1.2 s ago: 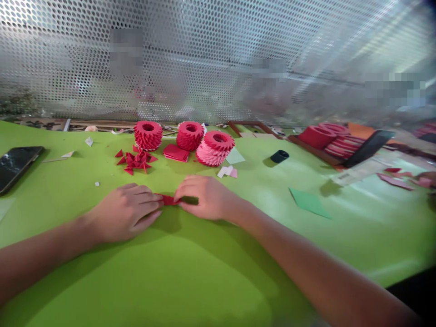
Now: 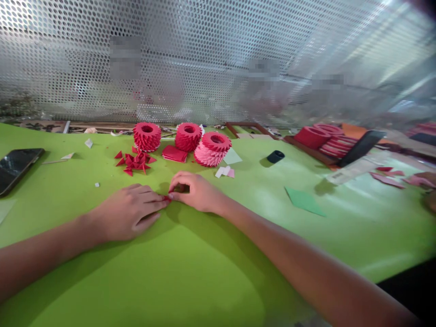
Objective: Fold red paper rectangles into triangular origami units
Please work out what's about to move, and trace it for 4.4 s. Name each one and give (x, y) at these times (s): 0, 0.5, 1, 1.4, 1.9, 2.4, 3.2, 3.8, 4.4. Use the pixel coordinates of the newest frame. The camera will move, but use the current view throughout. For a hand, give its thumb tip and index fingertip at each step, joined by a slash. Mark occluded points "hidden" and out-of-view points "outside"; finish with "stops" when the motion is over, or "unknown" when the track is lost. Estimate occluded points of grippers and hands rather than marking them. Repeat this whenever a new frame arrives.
small red folded paper: (168, 198) (167, 197) (166, 198) (170, 197) (163, 186) (165, 192) (158, 200) (160, 204) (161, 206)
left hand: (160, 213)/(170, 206) (161, 213)/(171, 206) (160, 212)/(170, 207) (158, 208)/(167, 200) (160, 190)/(161, 198) (163, 193)/(158, 206) (158, 187)/(153, 204) (161, 194)/(154, 207) (159, 196)/(156, 208)
right hand: (169, 195)/(171, 193) (170, 194)/(171, 192) (172, 192)/(163, 182) (174, 199)/(171, 195) (161, 202)/(166, 198) (164, 190)/(165, 193) (169, 198)/(161, 194) (161, 200)/(165, 206) (161, 199)/(167, 208)

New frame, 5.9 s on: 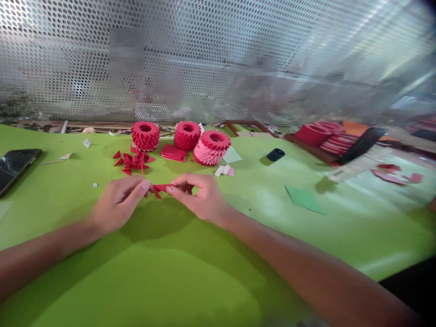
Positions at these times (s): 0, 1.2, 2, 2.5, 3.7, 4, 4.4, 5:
small red folded paper: (159, 189) (155, 196) (155, 195) (161, 188) (162, 193) (162, 195) (164, 198) (164, 200)
left hand: (151, 182)/(150, 198) (152, 195)/(155, 196) (154, 193)/(158, 193) (161, 191)/(156, 209) (160, 197)/(156, 208) (159, 197)/(152, 210) (159, 197)/(153, 211) (158, 195)/(156, 212)
right hand: (166, 189)/(166, 191) (163, 210)/(159, 207) (162, 200)/(164, 190) (160, 197)/(166, 183) (162, 193)/(166, 203) (162, 191)/(166, 205) (160, 192)/(162, 202) (162, 198)/(167, 207)

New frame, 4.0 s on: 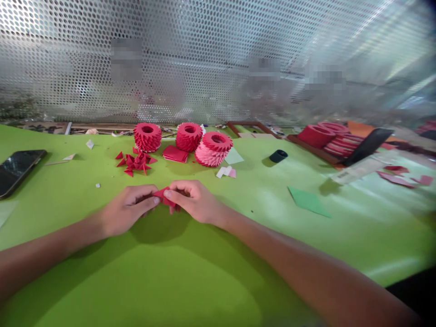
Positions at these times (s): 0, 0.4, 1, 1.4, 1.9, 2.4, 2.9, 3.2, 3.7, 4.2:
small red folded paper: (163, 196) (165, 199) (165, 201) (169, 202) (168, 208) (165, 209) (163, 198) (161, 195) stops
left hand: (161, 198)/(154, 211) (161, 198)/(155, 212) (160, 196)/(158, 213) (161, 202)/(154, 214) (163, 201)/(154, 212) (156, 207)/(163, 204) (157, 196)/(156, 200) (156, 197)/(154, 206) (156, 197)/(156, 205) (155, 194)/(152, 205)
right hand: (163, 193)/(168, 206) (162, 193)/(164, 204) (163, 199)/(168, 209) (168, 200)/(174, 210) (164, 205)/(169, 212) (162, 208)/(165, 213) (166, 200)/(171, 208) (170, 188)/(169, 203) (164, 191)/(168, 205) (165, 191)/(164, 201)

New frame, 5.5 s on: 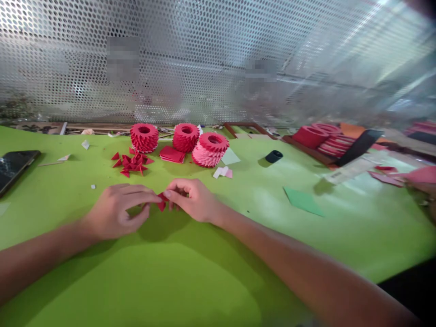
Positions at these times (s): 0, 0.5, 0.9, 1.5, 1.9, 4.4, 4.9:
left hand: (148, 202)/(159, 201) (156, 196)/(148, 210) (156, 198)/(148, 212) (156, 195)/(151, 207) (155, 196)/(149, 208) unknown
right hand: (162, 193)/(165, 202) (157, 201)/(160, 205) (156, 202)/(162, 208) (156, 204)/(158, 209) (156, 205)/(161, 210) (161, 202)/(165, 208) (160, 202)/(164, 208)

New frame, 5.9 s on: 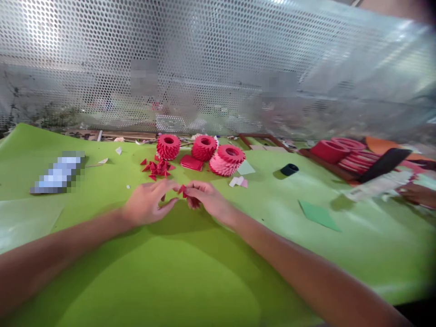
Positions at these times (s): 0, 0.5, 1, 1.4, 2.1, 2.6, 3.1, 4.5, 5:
small red folded paper: (183, 191) (181, 197) (183, 202) (182, 201) (180, 196) (181, 195) (178, 197) (178, 194) (178, 192)
left hand: (175, 198)/(179, 190) (175, 202)/(176, 201) (177, 205)/(177, 206) (178, 202)/(178, 204) (175, 202)/(176, 191) (174, 198)/(176, 198) (179, 202)/(173, 210) (178, 194)/(176, 204) (176, 194)/(173, 206)
right hand: (181, 190)/(185, 197) (182, 195)/(185, 203) (180, 196)/(181, 203) (179, 198)/(182, 204) (180, 199)/(179, 201) (180, 197)/(180, 200) (179, 200)/(178, 202) (183, 199)/(179, 198) (182, 193)/(187, 186)

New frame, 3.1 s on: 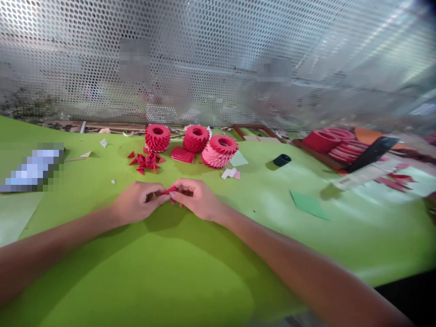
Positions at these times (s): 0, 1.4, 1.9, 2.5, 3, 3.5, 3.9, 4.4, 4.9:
left hand: (168, 196)/(163, 204) (167, 187)/(166, 198) (165, 187)/(163, 200) (166, 189)/(158, 202) stops
right hand: (169, 193)/(168, 195) (172, 192)/(168, 192) (172, 186)/(177, 179) (174, 182)/(171, 189) (170, 193)/(170, 194) (171, 188)/(170, 195) (170, 190)/(172, 199) (166, 197)/(170, 202) (166, 192)/(171, 202)

